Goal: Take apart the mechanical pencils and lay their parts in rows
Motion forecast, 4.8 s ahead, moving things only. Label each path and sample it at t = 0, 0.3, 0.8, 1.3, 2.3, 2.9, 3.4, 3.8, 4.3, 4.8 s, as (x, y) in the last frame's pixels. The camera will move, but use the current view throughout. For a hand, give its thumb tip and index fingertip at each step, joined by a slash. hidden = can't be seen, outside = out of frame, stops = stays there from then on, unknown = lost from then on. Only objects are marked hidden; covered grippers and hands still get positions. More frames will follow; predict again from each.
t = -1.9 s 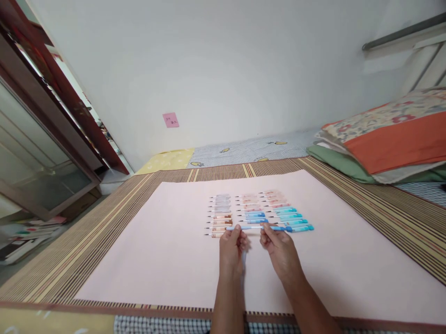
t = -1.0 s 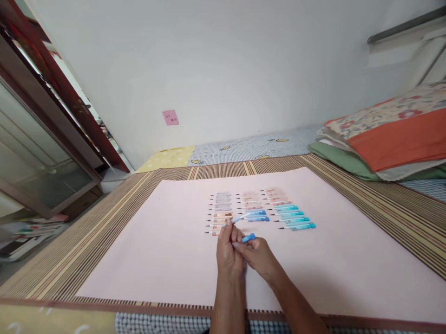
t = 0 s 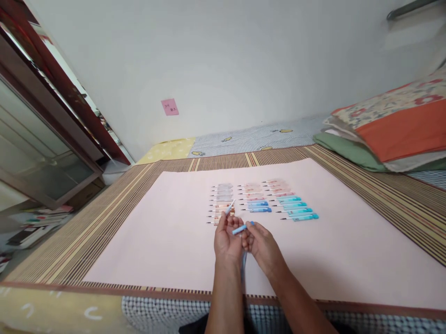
blue pencil upper barrel: (243, 227) (239, 229) (245, 226) (242, 228) (247, 227) (239, 233) (238, 231) (242, 239) (245, 238) (249, 239)
pale blue pencil grip section: (228, 211) (227, 211) (224, 209) (225, 210) (230, 211) (226, 211) (223, 209) (230, 210) (235, 207) (241, 209)
white pencil inner tube: (232, 204) (232, 205) (227, 203) (229, 203) (235, 204) (233, 204) (230, 203) (242, 205) (253, 200) (279, 212)
left hand: (225, 212)/(228, 215) (225, 213)/(228, 215) (221, 211)/(225, 211) (222, 212)/(226, 211) (227, 213)/(230, 211) (222, 210)/(227, 211) (219, 207)/(222, 210) (231, 208)/(229, 218) (232, 205)/(234, 210) (239, 209)/(236, 215)
right hand: (245, 221)/(246, 231) (243, 223)/(242, 231) (247, 221)/(248, 226) (243, 224)/(244, 228) (248, 221)/(251, 229) (240, 232)/(241, 233) (241, 233)/(241, 234) (240, 229)/(244, 231) (261, 193)/(263, 199) (271, 195)/(267, 195)

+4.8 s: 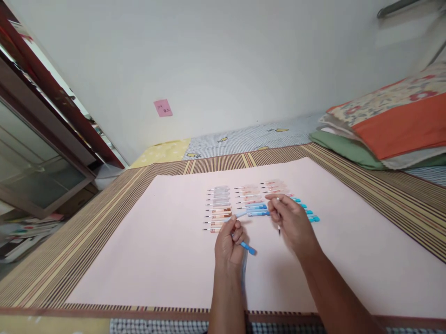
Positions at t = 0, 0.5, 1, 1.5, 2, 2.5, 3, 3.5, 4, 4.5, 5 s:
blue pencil upper barrel: (248, 248) (250, 251) (232, 247) (233, 247) (233, 247) (234, 247) (235, 247) (235, 247) (242, 252) (241, 254) (237, 249)
pale blue pencil grip section: (238, 215) (248, 216) (256, 218) stops
white pencil inner tube: (279, 217) hidden hidden hidden hidden hidden hidden (273, 217) (249, 213) (251, 221) (254, 221)
left hand: (236, 214)/(234, 221) (243, 217)/(240, 221) (222, 217)/(222, 219) (223, 218)/(222, 221) (223, 218)/(222, 221) (223, 219)/(223, 220) (224, 219)/(225, 220) (224, 219)/(226, 219) (237, 216)/(241, 223) (239, 219)/(234, 228) (229, 216)/(228, 224)
right hand: (270, 199)/(265, 199) (258, 216)/(252, 215) (267, 218)/(262, 218) (267, 217)/(263, 218) (268, 216)/(264, 218) (268, 216)/(264, 217) (267, 217)/(263, 217) (274, 194)/(267, 204) (260, 197)/(252, 206) (256, 219)/(256, 221) (268, 218)/(265, 224)

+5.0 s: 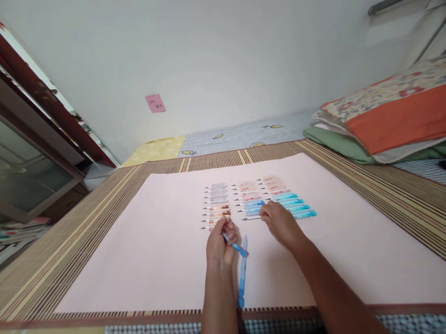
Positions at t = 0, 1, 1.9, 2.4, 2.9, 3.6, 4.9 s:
blue pencil upper barrel: (237, 247) (236, 246) (236, 246) (237, 246) (235, 238) (245, 220) (259, 219)
white pencil inner tube: (253, 218) (254, 217) (253, 217) (253, 217) (244, 218) stops
left hand: (228, 214)/(227, 222) (226, 215)/(226, 223) (225, 215)/(226, 223) (225, 215)/(228, 223) (209, 210)/(223, 215) (231, 214)/(232, 214) (234, 214)/(234, 217)
right hand: (266, 215)/(264, 220) (272, 213)/(268, 216) (269, 215)/(272, 220) (269, 215)/(271, 220) (244, 231)/(246, 232) (249, 224)/(252, 224) (268, 219)/(265, 221)

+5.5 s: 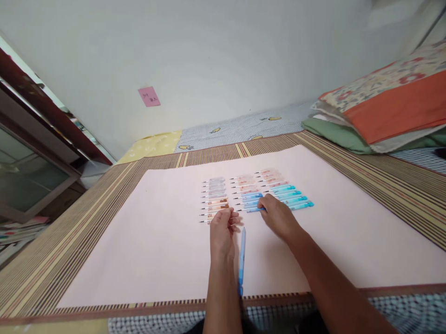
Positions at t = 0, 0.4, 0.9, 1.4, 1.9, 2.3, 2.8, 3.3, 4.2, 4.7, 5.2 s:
blue mechanical pencil: (242, 262) (242, 262) (242, 262) (242, 262) (242, 262) (242, 262) (242, 262) (242, 262) (242, 262) (242, 261) (242, 236)
left hand: (233, 207)/(232, 211) (233, 207)/(232, 210) (233, 207)/(232, 211) (232, 207)/(232, 210) (233, 207)/(233, 210) (233, 208)/(233, 210) (231, 207)/(231, 209) (231, 208)/(231, 209) (229, 207)/(230, 209) (223, 207)/(225, 208) (224, 206)/(226, 208)
right hand: (266, 210)/(260, 211) (265, 210)/(260, 211) (263, 209)/(260, 211) (263, 208)/(260, 212) (264, 207)/(260, 212) (262, 207)/(259, 211) (263, 206)/(254, 204) (261, 208)/(248, 203) (253, 210)/(241, 208) (248, 230)/(239, 235) (254, 233)/(248, 234)

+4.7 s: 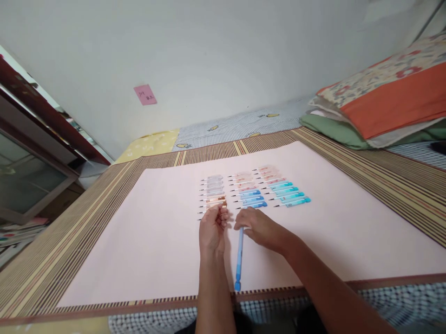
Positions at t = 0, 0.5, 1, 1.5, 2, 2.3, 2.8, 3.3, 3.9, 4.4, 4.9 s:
blue mechanical pencil: (240, 257) (239, 233) (246, 237) (241, 220) (237, 215) (237, 212) (238, 198) (250, 197) (258, 197) (255, 203) (256, 203)
left hand: (220, 205)/(222, 206) (221, 204)/(224, 205) (249, 216)/(245, 216) (231, 206)/(229, 200) (229, 204)/(226, 205) (228, 204)/(225, 205) (227, 204)/(224, 203) (243, 207)/(244, 207) (251, 210)/(254, 216) (250, 209)/(262, 226) (247, 209)/(257, 227)
right hand: (246, 227)/(237, 233) (251, 230)/(246, 231) (242, 207)/(247, 209) (237, 213)/(236, 226) (237, 213)/(238, 225) (238, 213)/(244, 223) (250, 200)/(253, 190) (250, 198)/(246, 199) (253, 197)/(248, 200) (257, 195)/(246, 201) (255, 198)/(252, 204)

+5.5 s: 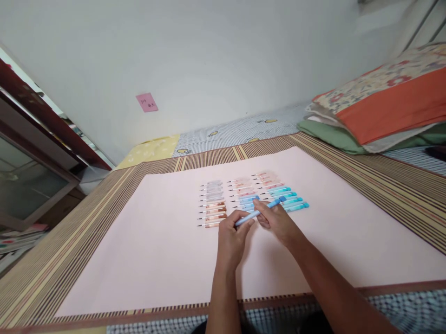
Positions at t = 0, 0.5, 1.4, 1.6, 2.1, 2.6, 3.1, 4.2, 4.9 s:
blue mechanical pencil: (260, 211) (262, 212) (243, 214) (240, 219) (229, 227) (238, 227) (239, 220) (244, 219) (227, 223)
left hand: (254, 218)/(253, 222) (250, 216)/(254, 232) (236, 215)/(232, 217) (228, 211)/(232, 211) (216, 212)/(224, 217) (217, 207)/(226, 214) (221, 208)/(230, 209) (221, 207)/(221, 221) (212, 206)/(218, 217)
right hand: (253, 199)/(264, 216) (253, 202)/(268, 217) (256, 204)/(252, 207) (243, 221)/(249, 235) (230, 226)/(232, 242) (234, 227)/(233, 229) (241, 223)/(247, 233) (255, 219)/(260, 228) (224, 235)/(234, 233)

